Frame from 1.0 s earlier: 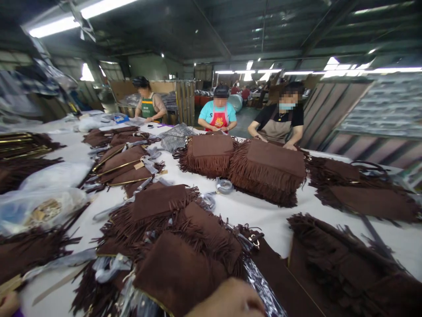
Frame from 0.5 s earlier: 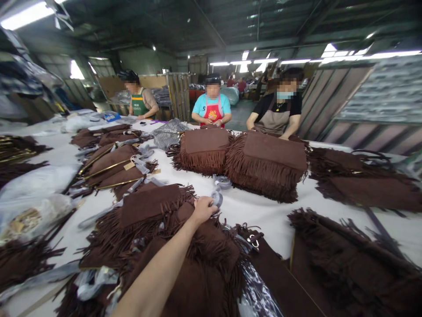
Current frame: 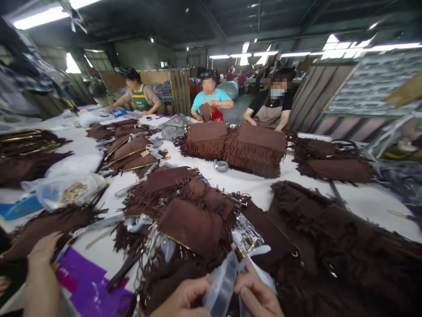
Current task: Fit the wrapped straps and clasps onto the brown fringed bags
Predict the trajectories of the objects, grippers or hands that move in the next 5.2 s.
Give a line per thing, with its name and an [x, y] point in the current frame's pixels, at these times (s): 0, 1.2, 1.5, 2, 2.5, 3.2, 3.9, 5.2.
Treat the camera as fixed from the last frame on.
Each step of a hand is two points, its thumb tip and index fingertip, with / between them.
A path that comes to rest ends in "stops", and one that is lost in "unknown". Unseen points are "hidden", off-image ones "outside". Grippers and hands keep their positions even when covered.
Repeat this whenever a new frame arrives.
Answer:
coiled plastic-wrapped strap with gold clasps: [222, 284] outside outside outside outside outside outside hidden
brown fringed bag with gold zipper: [173, 280] [173, 280] [173, 280] [173, 280] [173, 280] [207, 313] [195, 301] [201, 301]
left hand: outside/[224, 312] outside outside/[220, 315] outside/[221, 316] outside [189, 308]/[189, 307] outside outside
right hand: [239, 286]/[237, 296] outside outside outside/[232, 308] outside outside outside outside

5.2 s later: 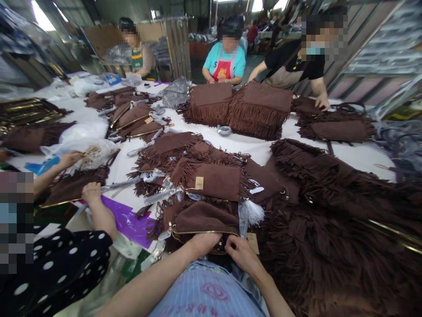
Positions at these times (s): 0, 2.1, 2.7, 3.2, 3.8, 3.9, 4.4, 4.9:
left hand: [217, 238]/[227, 235] [228, 240]/[233, 234] unknown
right hand: [228, 246]/[226, 251] [237, 242]/[240, 248] [239, 247]/[239, 251] [237, 245]/[234, 248] [234, 242]/[230, 245] [233, 242]/[229, 245] [242, 241]/[232, 231] [248, 225]/[240, 223]

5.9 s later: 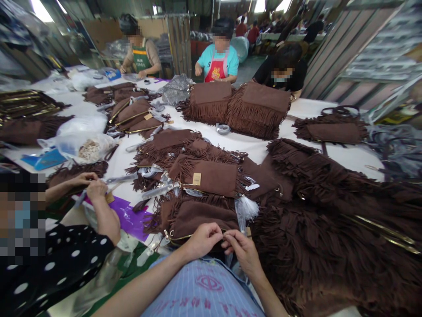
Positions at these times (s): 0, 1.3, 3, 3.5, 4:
brown fringed bag with gold zipper: [203, 220] [204, 220] [208, 221] [210, 226] [207, 222]
left hand: [222, 236]/[221, 241] [220, 235]/[221, 241] [204, 229]/[207, 230] [168, 250]/[176, 245] [184, 245]/[180, 259]

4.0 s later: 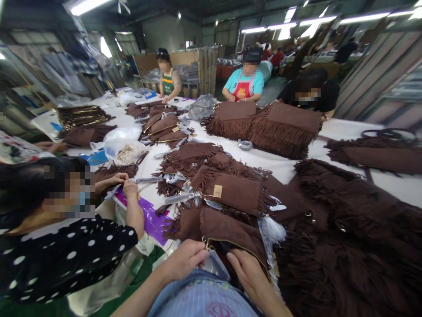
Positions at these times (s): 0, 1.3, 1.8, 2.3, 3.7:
brown fringed bag with gold zipper: [228, 236] [157, 82] [129, 129] [129, 129] hidden
left hand: [207, 252]/[202, 266] [138, 45]/[154, 59] [207, 200]/[210, 198] [203, 191]/[201, 195] [195, 215]/[205, 206]

